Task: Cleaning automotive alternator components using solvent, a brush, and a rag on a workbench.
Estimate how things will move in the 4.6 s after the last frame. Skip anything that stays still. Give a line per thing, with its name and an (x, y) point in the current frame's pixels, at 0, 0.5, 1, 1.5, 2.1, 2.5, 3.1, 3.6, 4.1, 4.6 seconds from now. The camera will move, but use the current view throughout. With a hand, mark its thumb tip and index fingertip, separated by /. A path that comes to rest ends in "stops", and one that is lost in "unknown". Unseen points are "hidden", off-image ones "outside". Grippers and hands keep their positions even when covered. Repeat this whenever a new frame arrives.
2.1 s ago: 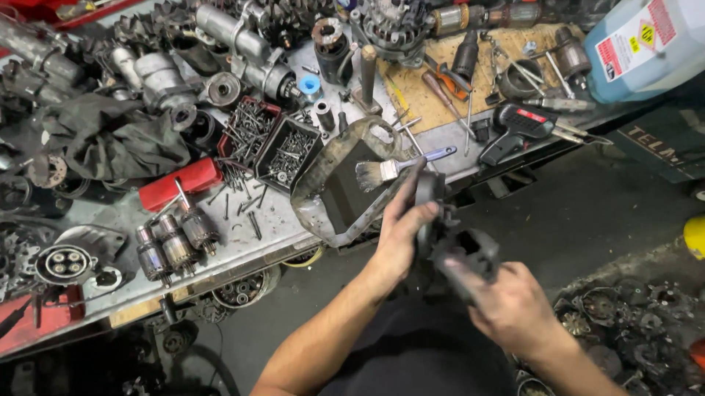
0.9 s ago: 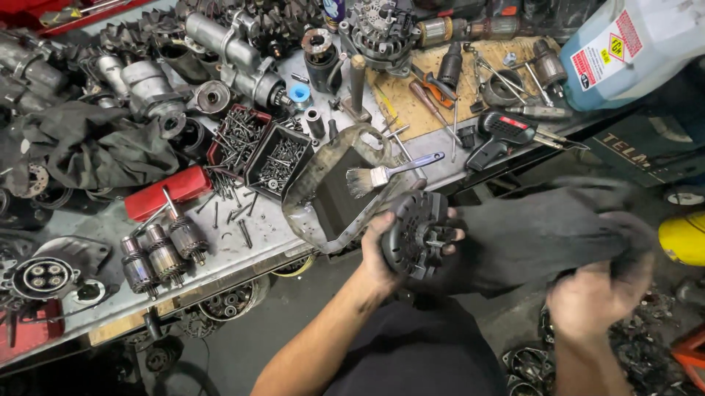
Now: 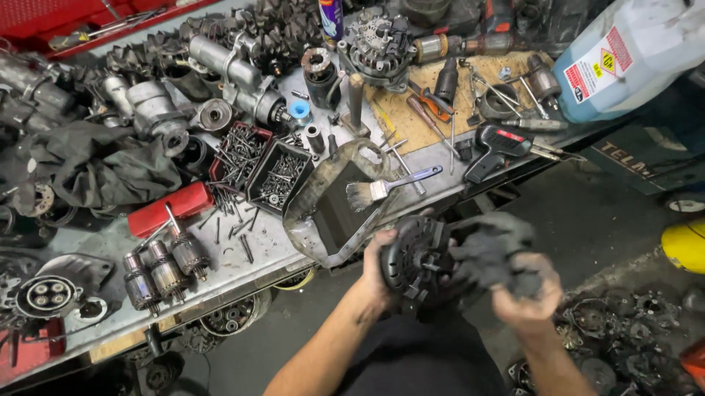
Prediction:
black plastic alternator cover: (414, 257) (422, 272) (420, 261) (414, 246) (425, 252) (419, 256) (419, 256) (419, 254) (423, 235) (429, 226)
dark gray-green rag: (496, 255) (467, 254) (472, 247) (464, 282) (455, 278) (488, 273) (456, 280) (450, 272) (442, 270) (455, 256)
left hand: (393, 226)/(430, 210) (431, 253)/(444, 233) (401, 231)/(439, 223) (387, 223)/(432, 219) (403, 236)/(426, 212) (388, 228)/(433, 228) (401, 227)/(432, 236) (405, 231)/(412, 214) (409, 236)/(405, 189) (431, 240)/(416, 186)
right hand: (487, 279)/(522, 259) (474, 281)/(461, 276) (494, 280)/(472, 251) (464, 315)/(461, 279) (463, 315)/(444, 266) (483, 301)/(488, 255) (471, 312)/(456, 271) (463, 311)/(453, 266) (432, 318)/(432, 270) (435, 309)/(441, 256)

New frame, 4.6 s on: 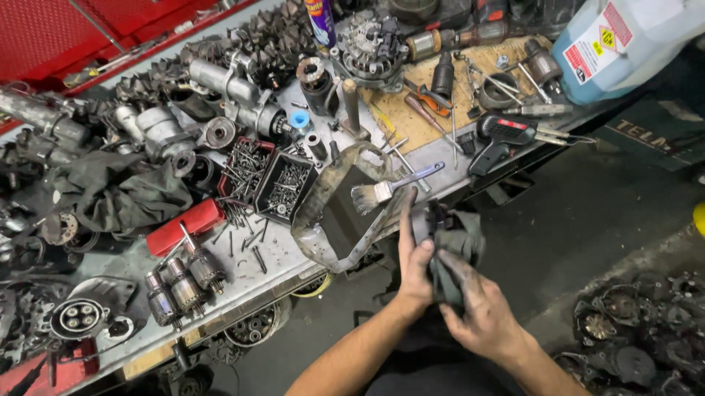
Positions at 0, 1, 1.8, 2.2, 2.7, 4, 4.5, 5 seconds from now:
black plastic alternator cover: (427, 228) (452, 273) (422, 240) (429, 252) (412, 257) (420, 276) (413, 266) (397, 251)
dark gray-green rag: (458, 255) (479, 257) (499, 283) (485, 279) (460, 292) (508, 301) (504, 284) (493, 279)
left hand: (429, 243)/(412, 189) (464, 306)/(465, 228) (382, 218)/(435, 192) (415, 253)/(440, 203) (431, 286)/(403, 208) (395, 288)/(425, 218) (372, 249)/(425, 212) (361, 226)/(421, 214)
right hand: (444, 310)/(444, 256) (478, 312)/(473, 238) (491, 331)/(497, 264) (473, 328)/(476, 264) (445, 344)/(452, 283) (530, 335)/(513, 282) (506, 321)/(509, 256) (493, 317)/(500, 257)

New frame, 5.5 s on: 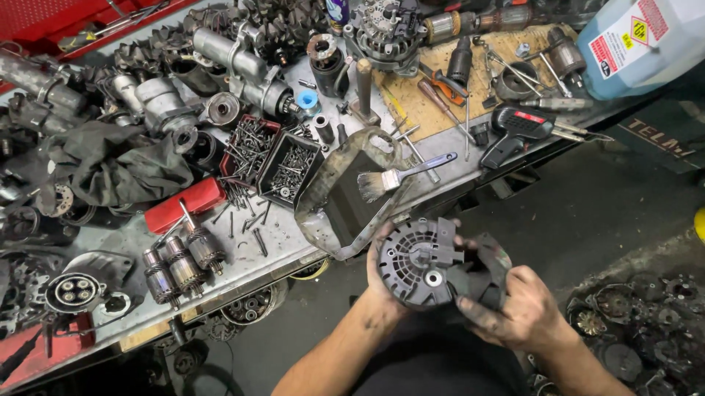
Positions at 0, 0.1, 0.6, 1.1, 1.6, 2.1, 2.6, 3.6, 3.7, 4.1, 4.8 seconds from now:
black plastic alternator cover: (421, 262) (425, 265) (444, 287) (421, 249) (423, 252) (442, 250) (415, 243) (469, 263) (486, 249) (502, 216) (573, 92)
dark gray-green rag: (485, 277) (480, 283) (497, 302) (489, 308) (494, 279) (465, 287) (521, 277) (489, 313) (493, 311) (533, 276) (661, 165)
left hand: (388, 223)/(450, 222) (393, 225)/(456, 226) (421, 243)/(482, 253) (389, 219)/(449, 208) (382, 223)/(443, 214) (400, 220)/(460, 212) (377, 219)/(427, 204) (429, 244)/(451, 225) (446, 260)/(441, 216) (505, 263)/(486, 159) (581, 127)/(538, 60)
right hand: (467, 306)/(460, 299) (469, 299)/(456, 293) (477, 323)/(470, 311) (470, 328)/(466, 328) (493, 307)/(478, 285) (458, 310)/(435, 300) (518, 295)/(516, 261) (502, 284)/(495, 270) (518, 278)/(511, 265) (535, 254)/(528, 239) (668, 171)/(678, 139)

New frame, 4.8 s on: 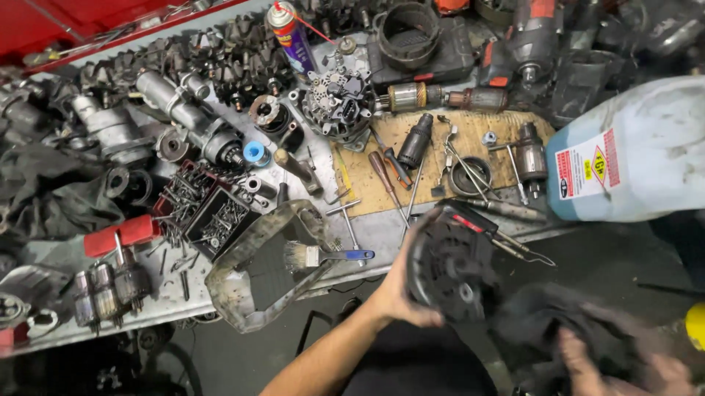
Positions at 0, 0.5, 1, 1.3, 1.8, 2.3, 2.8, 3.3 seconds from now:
black plastic alternator cover: (452, 267) (440, 292) (367, 342) (336, 346) (328, 345) (349, 340) (363, 342) (340, 348)
dark gray-green rag: (567, 335) (498, 289) (460, 315) (434, 349) (463, 320) (449, 354) (441, 328) (417, 368)
left hand: (440, 317)/(436, 211) (415, 317)/(457, 227) (333, 324)/(420, 285) (296, 334)/(393, 292) (289, 342)/(380, 293) (312, 323)/(396, 296) (338, 313)/(399, 313) (322, 340)/(385, 315)
right hand: (572, 345)/(592, 313) (502, 341)/(481, 277) (455, 374)/(421, 322) outside/(386, 369) (404, 343)/(421, 322) (402, 353)/(403, 334) (408, 365)/(378, 324) (413, 395)/(386, 329)

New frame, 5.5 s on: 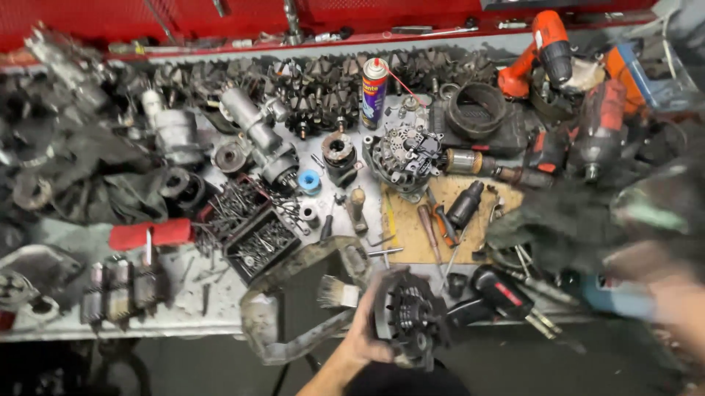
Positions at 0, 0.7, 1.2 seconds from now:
black plastic alternator cover: (408, 319) (468, 205) (404, 140)
left hand: (394, 357)/(410, 268) (433, 283)/(412, 238) (369, 311)/(367, 298)
right hand: (576, 289)/(601, 228) (457, 247)/(474, 169) (406, 175)/(415, 113)

